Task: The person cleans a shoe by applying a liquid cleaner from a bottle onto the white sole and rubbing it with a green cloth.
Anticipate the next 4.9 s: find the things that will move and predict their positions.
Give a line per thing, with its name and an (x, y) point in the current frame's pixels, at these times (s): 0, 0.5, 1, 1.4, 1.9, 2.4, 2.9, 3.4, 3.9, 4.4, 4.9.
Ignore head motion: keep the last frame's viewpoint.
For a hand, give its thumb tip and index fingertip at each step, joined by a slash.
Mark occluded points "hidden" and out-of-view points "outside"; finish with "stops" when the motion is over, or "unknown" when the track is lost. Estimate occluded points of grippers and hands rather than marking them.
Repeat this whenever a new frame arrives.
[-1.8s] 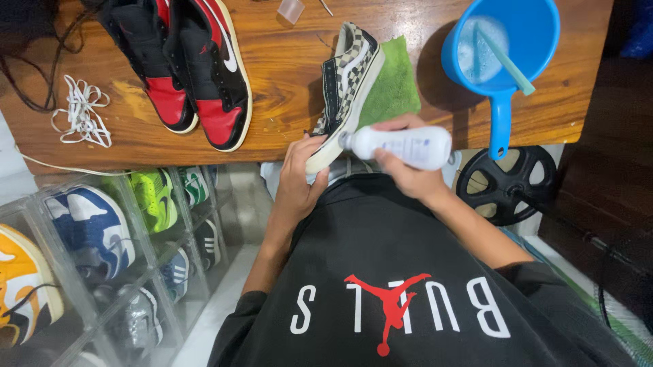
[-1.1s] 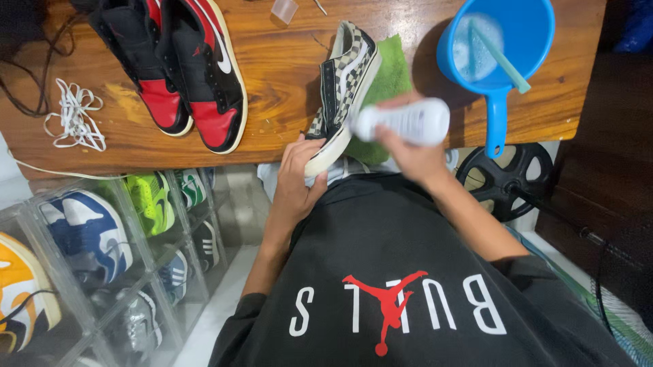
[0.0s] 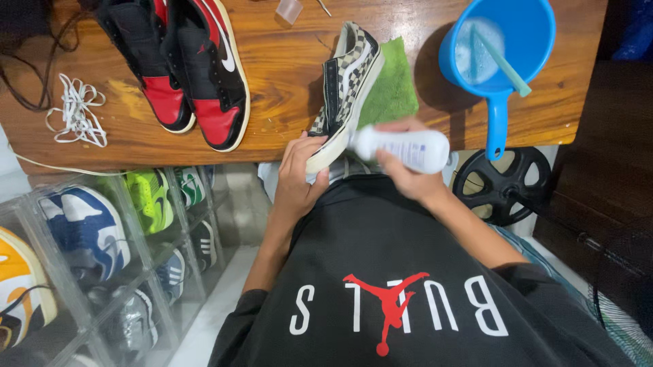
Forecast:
white cleaner bottle: (403, 148) (404, 168) (396, 184) (401, 173) (396, 185) (399, 172) (398, 169) (399, 175) (398, 181) (394, 186) (404, 140)
left hand: (328, 168)/(321, 144) (340, 170)/(333, 146) (346, 175)/(342, 149) (343, 178)/(344, 151) (348, 177)/(345, 150) (339, 167)/(335, 142) (341, 167)/(335, 140) (341, 165)/(335, 143) (345, 172)/(342, 144) (346, 174)/(341, 146) (328, 170)/(320, 146)
right hand: (379, 147)/(383, 129) (379, 163)/(383, 143) (371, 176)/(377, 154) (369, 173)/(377, 156) (368, 172)/(377, 155) (379, 167)/(384, 146) (378, 161)/(385, 139) (376, 167)/(382, 147) (373, 172)/(377, 154) (370, 177)/(375, 159) (376, 146)/(384, 130)

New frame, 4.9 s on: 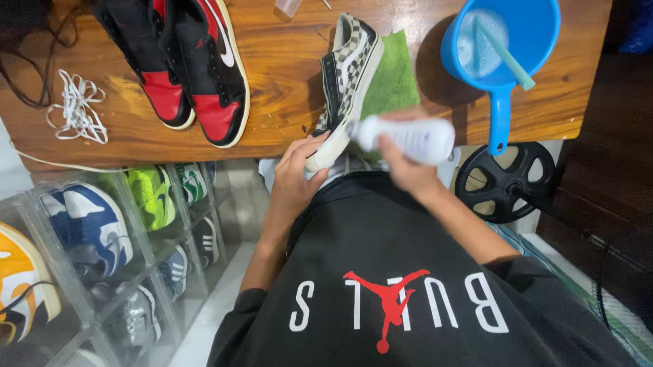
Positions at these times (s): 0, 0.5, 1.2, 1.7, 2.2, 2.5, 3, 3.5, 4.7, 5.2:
white cleaner bottle: (406, 138) (395, 127) (404, 113) (399, 117) (394, 133) (384, 162) (389, 146) (401, 138) (383, 170) (383, 169)
left hand: (329, 167)/(321, 143) (328, 167)/(319, 146) (322, 171)/(317, 149) (316, 164)/(309, 148) (320, 163)/(313, 145) (320, 163)/(311, 143) (322, 166)/(312, 142) (325, 163)/(314, 141) (329, 166)/(321, 145) (329, 164)/(320, 144)
right hand: (378, 144)/(386, 128) (369, 132)/(374, 117) (378, 112)/(383, 103) (376, 116)/(379, 106) (372, 130)/(374, 113) (363, 155)/(359, 142) (370, 157)/(368, 132) (377, 151)/(398, 123) (369, 170)/(374, 149) (371, 169)/(374, 148)

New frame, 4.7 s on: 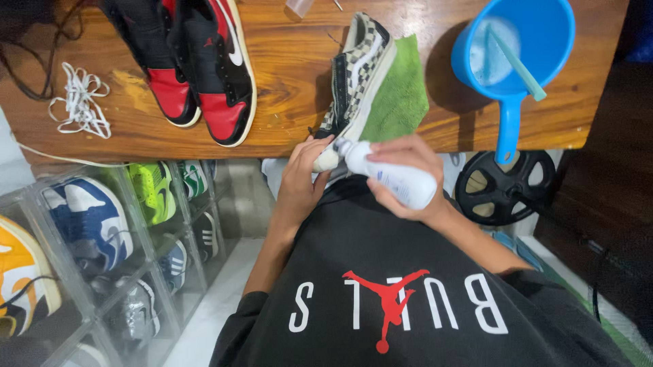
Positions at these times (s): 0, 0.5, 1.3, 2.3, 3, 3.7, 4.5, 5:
white cleaner bottle: (390, 172) (391, 172) (382, 191) (413, 143) (411, 146) (421, 135) (424, 192) (417, 181)
left hand: (334, 166)/(327, 145) (334, 164)/(327, 144) (338, 165)/(332, 141) (343, 173)/(337, 147) (339, 166)/(333, 142) (342, 164)/(333, 142) (356, 179)/(355, 147) (353, 176)/(350, 146)
right hand: (376, 172)/(382, 151) (378, 172)/(382, 151) (365, 186)/(368, 176) (379, 151)/(392, 129) (387, 144)/(398, 125) (391, 142)/(405, 126) (389, 180)/(403, 162) (384, 168)/(396, 153)

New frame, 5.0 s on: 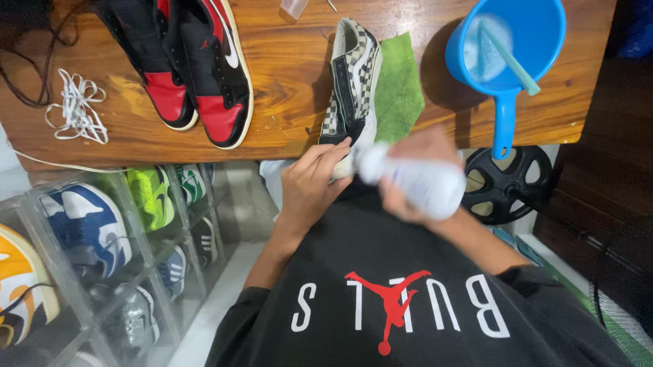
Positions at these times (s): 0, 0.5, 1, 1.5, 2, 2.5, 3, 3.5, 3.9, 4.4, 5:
unlaced checkered sneaker: (351, 93) (352, 92) (349, 91) (338, 90) (338, 92) (338, 93) (342, 92) (343, 87) stops
white cleaner bottle: (413, 180) (399, 184) (401, 172) (392, 146) (396, 118) (396, 111) (396, 125) (383, 153) (397, 120) (375, 173) (377, 182)
left hand: (350, 177)/(347, 147) (353, 174)/(346, 146) (336, 171)/(328, 149) (326, 171)/(314, 155) (322, 172)/(314, 157) (322, 172)/(313, 159) (322, 173)/(315, 157) (322, 170)/(316, 154) (325, 172)/(319, 154) (326, 170)/(317, 151) (331, 169)/(320, 148)
right hand: (380, 168)/(392, 153) (373, 167)/(385, 152) (376, 158)/(387, 144) (363, 145)/(374, 133) (371, 120)/(381, 107) (373, 110)/(383, 99) (369, 122)/(377, 109) (363, 148)/(369, 137) (368, 134)/(375, 124) (358, 166)/(365, 156) (356, 167)/(364, 162)

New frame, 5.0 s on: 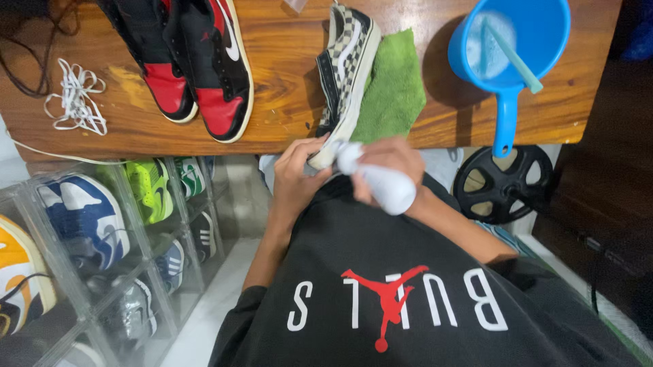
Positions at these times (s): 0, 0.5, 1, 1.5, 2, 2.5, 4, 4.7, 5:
white cleaner bottle: (377, 179) (433, 134) (547, 95) (505, 56) (510, 56) (520, 53) (515, 60) stops
left hand: (332, 166)/(321, 144) (326, 161)/(318, 142) (333, 158)/(323, 140) (337, 162)/(331, 133) (340, 151)/(332, 127) (329, 150)/(319, 127) (317, 149)/(304, 132) (320, 150)/(309, 134) (323, 149)/(313, 132)
right hand: (357, 164)/(365, 159) (406, 132)/(429, 117) (517, 102)/(547, 81) (496, 82)/(505, 41) (500, 95)/(502, 52) (489, 118)/(501, 77) (424, 44)/(423, 39) (383, 52)/(374, 21) (371, 78)/(351, 43)

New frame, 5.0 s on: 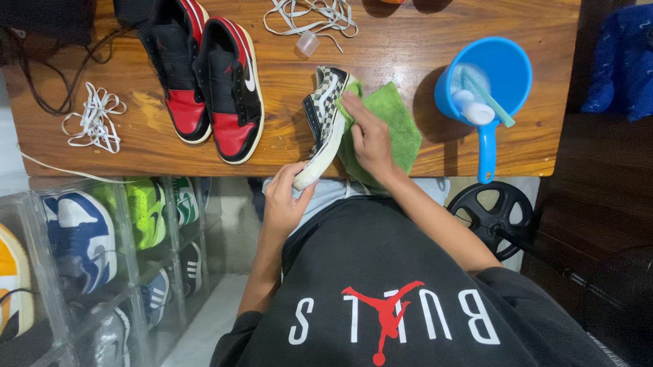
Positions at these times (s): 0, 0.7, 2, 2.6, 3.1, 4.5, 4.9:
unlaced checkered sneaker: (326, 122) (331, 119) (343, 124) (341, 122) (333, 116) (325, 98) (327, 120)
green cloth: (385, 133) (381, 137) (379, 138) (374, 128) (379, 135) (335, 131) (359, 118)
left hand: (314, 180)/(306, 164) (324, 177)/(315, 157) (357, 172)/(350, 137) (352, 170)/(345, 137) (327, 160)/(323, 132) (320, 164)/(315, 145) (321, 157)/(317, 132)
right hand: (357, 121)/(341, 92) (364, 152)/(344, 128) (382, 144)/(369, 126) (377, 158)/(368, 155) (410, 137)/(403, 126) (342, 143)/(330, 131) (367, 132)/(353, 115)

